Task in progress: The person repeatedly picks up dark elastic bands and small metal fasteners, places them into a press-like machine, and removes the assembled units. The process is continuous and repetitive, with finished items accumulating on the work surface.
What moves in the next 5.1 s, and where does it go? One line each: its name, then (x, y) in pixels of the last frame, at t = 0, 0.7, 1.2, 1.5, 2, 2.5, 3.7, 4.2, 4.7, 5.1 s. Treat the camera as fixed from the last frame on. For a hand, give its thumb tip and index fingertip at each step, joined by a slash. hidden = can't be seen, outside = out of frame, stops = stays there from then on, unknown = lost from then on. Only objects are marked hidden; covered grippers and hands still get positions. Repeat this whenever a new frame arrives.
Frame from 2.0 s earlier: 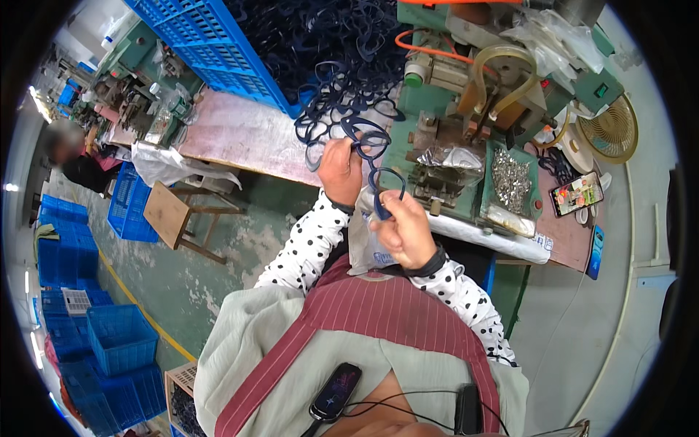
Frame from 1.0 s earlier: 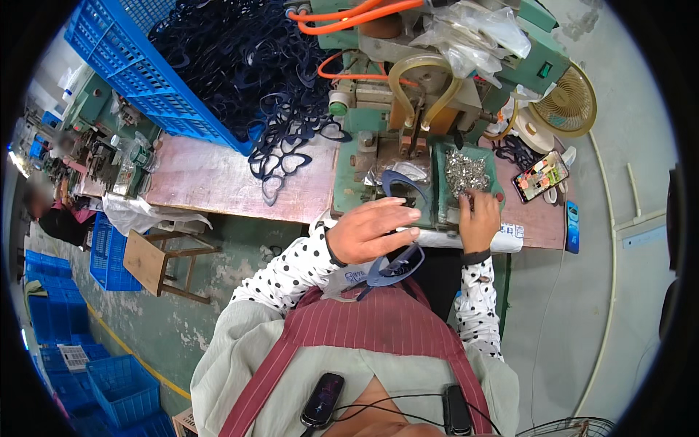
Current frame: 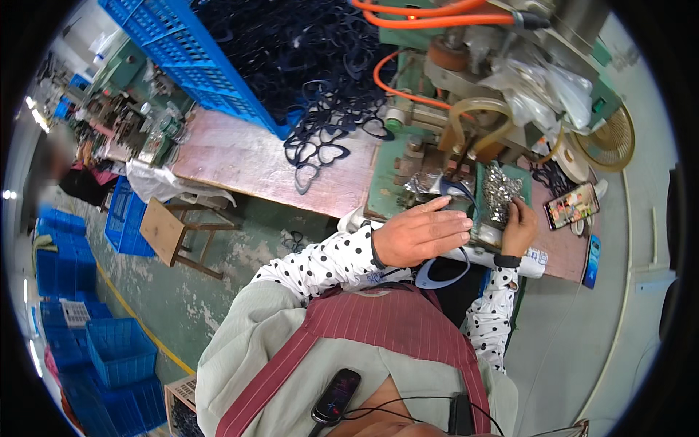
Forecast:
navy heart-shaped glasses frame: (317, 164) (318, 161) (362, 170) (403, 205) (445, 234) (446, 233) (445, 234) (445, 234) hidden hidden
navy heart-shaped glasses frame: hidden hidden hidden hidden hidden hidden (324, 169) (334, 158) (439, 237) (443, 234)
left hand: (441, 240)/(463, 235) (320, 172)/(326, 161) (359, 157)/(364, 152) (395, 185)/(408, 182) (445, 221)/(453, 221) (447, 218)/(453, 216) (325, 169)/(320, 151) (341, 143)/(327, 121) (437, 248)/(461, 239) (443, 250)/(467, 235)
right hand: (512, 205)/(514, 199) (501, 200)/(502, 192) (461, 191)/(479, 172) (454, 187)/(473, 167) (497, 180)/(518, 161) (497, 208)/(502, 205) (506, 195)/(508, 190) (457, 184)/(474, 167) (497, 181)/(516, 167) (495, 205)/(505, 196)

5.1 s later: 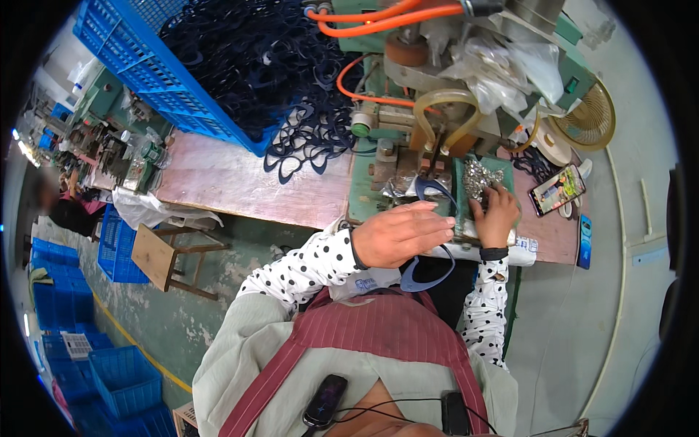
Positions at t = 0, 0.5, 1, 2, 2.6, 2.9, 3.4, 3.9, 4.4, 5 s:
navy heart-shaped glasses frame: hidden hidden hidden (395, 216) (425, 244) (427, 233) stops
navy heart-shaped glasses frame: hidden hidden hidden (348, 157) (348, 157) (348, 157) (348, 157) (350, 157) (347, 173) (380, 211)
left hand: (427, 251)/(449, 233) (344, 131)/(351, 116) (330, 120)/(329, 117) (394, 223)/(412, 210) (425, 256)/(441, 244) (426, 246)/(444, 233) (420, 250)/(430, 232) (352, 153)/(350, 145) (343, 153)/(341, 156) (371, 188)/(382, 188)
right hand: (479, 199)/(488, 189) (493, 195)/(495, 192) (495, 197)/(498, 193) (426, 177)/(449, 154) (438, 175)/(462, 151) (496, 195)/(504, 186) (491, 196)/(493, 195) (496, 197)/(498, 193) (472, 183)/(472, 174) (429, 177)/(450, 156)

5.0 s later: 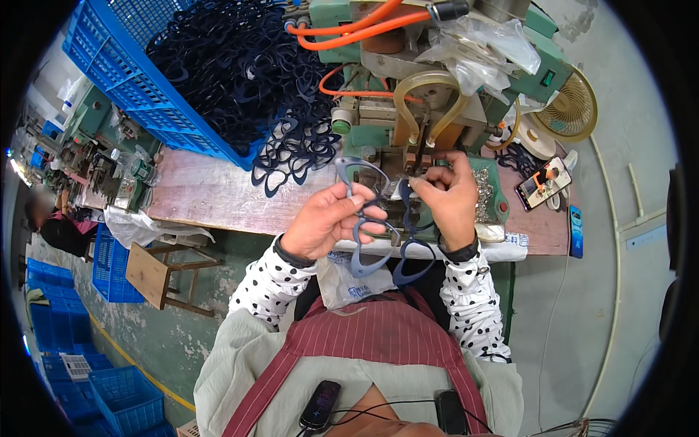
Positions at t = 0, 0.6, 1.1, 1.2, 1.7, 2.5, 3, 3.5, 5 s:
navy heart-shaped glasses frame: (366, 216) (413, 236) (416, 238) (416, 238) (416, 238) (416, 238) hidden hidden hidden
navy heart-shaped glasses frame: hidden hidden hidden hidden (305, 172) (362, 217) (412, 237) stops
left hand: (355, 195)/(367, 194) (415, 218)/(421, 219) (387, 224)/(388, 227) (343, 192)/(341, 187) (304, 185)/(308, 176) (354, 194)/(370, 193) (410, 220)/(424, 220) (410, 219)/(422, 220) (266, 144)/(265, 146)
right hand: (412, 180)/(431, 158) (477, 195)/(485, 185) (480, 194)/(482, 193) (481, 194)/(483, 192) (471, 193)/(472, 192) (418, 185)/(435, 165) (473, 176)/(489, 162) (471, 194)/(477, 192) (420, 186)/(430, 169)

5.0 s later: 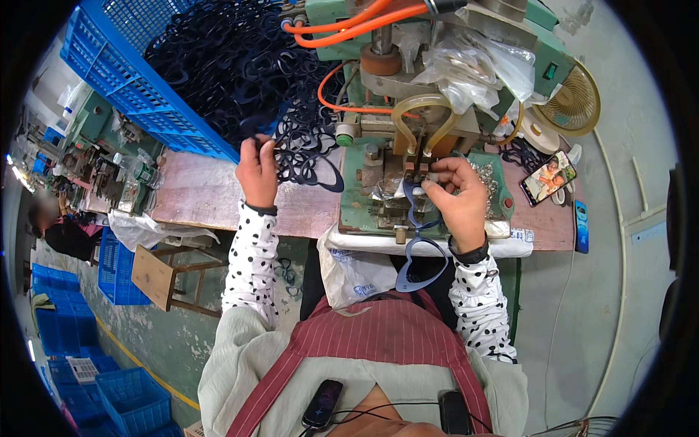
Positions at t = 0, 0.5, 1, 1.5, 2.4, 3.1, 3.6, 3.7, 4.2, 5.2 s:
navy heart-shaped glasses frame: (262, 140) (382, 245) (420, 235) (415, 236) (418, 234) (413, 240) hidden hidden hidden hidden
navy heart-shaped glasses frame: hidden hidden hidden (399, 231) (418, 236) (415, 245) (421, 234) (421, 233) (425, 230) (420, 235)
left hand: (268, 143)/(267, 146) (382, 255)/(396, 247) (418, 244)/(436, 237) (394, 239)/(370, 202) (410, 250)/(418, 240) (410, 257)/(421, 249) (415, 244)/(440, 236) (417, 244)/(439, 235) (409, 238)/(432, 230) (296, 168)/(295, 171)
right hand: (424, 183)/(434, 166) (433, 174)/(453, 149) (486, 191)/(495, 182) (470, 195)/(478, 190) (466, 178)/(468, 173) (417, 176)/(435, 154) (482, 178)/(494, 167) (483, 186)/(492, 176) (482, 190)/(485, 188) (473, 183)/(475, 176)

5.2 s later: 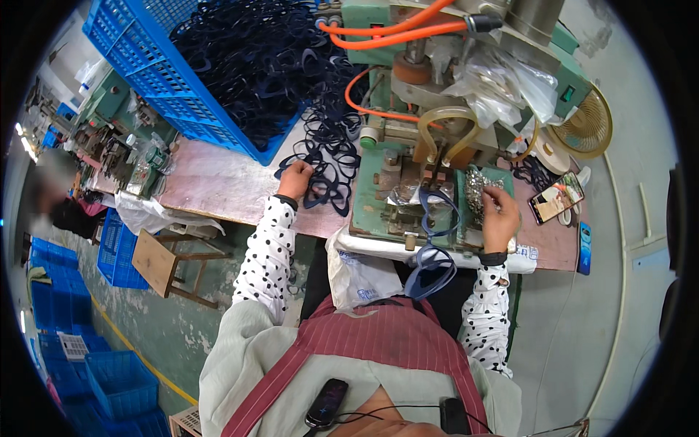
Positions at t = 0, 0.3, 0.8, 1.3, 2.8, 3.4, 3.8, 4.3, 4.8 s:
navy heart-shaped glasses frame: (297, 169) (297, 168) (321, 175) (434, 241) (437, 246) (437, 246) hidden hidden hidden
navy heart-shaped glasses frame: hidden hidden hidden hidden (313, 175) (411, 234) (364, 117) (435, 243) (434, 241)
left hand: (312, 167)/(311, 169) (313, 163)/(309, 158) (324, 162)/(329, 163) (434, 265)/(448, 242) (332, 173)/(332, 167) (425, 247)/(445, 239) (382, 144)/(391, 133) (430, 253)/(451, 243) (434, 252)/(453, 238)
right hand: (486, 197)/(488, 191) (451, 196)/(453, 183) (436, 187)/(455, 165) (503, 198)/(511, 192) (489, 206)/(492, 202) (449, 192)/(452, 182) (434, 186)/(455, 169) (472, 184)/(488, 171) (489, 215)/(495, 209)

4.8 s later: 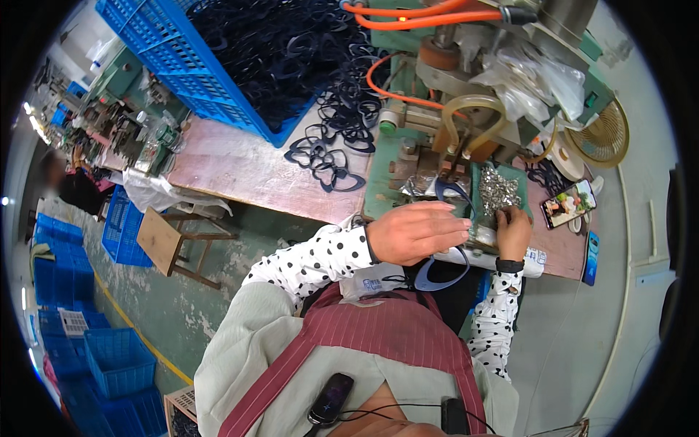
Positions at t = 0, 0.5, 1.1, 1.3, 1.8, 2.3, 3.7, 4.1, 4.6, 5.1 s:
navy heart-shaped glasses frame: (446, 236) (427, 236) (427, 236) (427, 236) hidden hidden hidden hidden hidden hidden
navy heart-shaped glasses frame: hidden (319, 161) (335, 157) (405, 202) (431, 251) (357, 111) (396, 115) (399, 118) (371, 115) (382, 110)
left hand: (445, 247)/(466, 234) (337, 161)/(323, 162) (340, 156)/(337, 148) (400, 211)/(418, 197) (429, 251)/(447, 244) (368, 124)/(374, 111) (393, 125)/(400, 119) (397, 126)/(404, 121) (379, 127)/(385, 117) (387, 126)/(393, 120)
right hand: (500, 213)/(506, 207) (499, 204)/(502, 203) (499, 199)/(503, 197) (487, 191)/(492, 185) (446, 178)/(463, 161) (489, 204)/(497, 200) (447, 179)/(462, 165) (426, 199)/(436, 185) (467, 195)/(472, 192) (456, 185)/(465, 177)

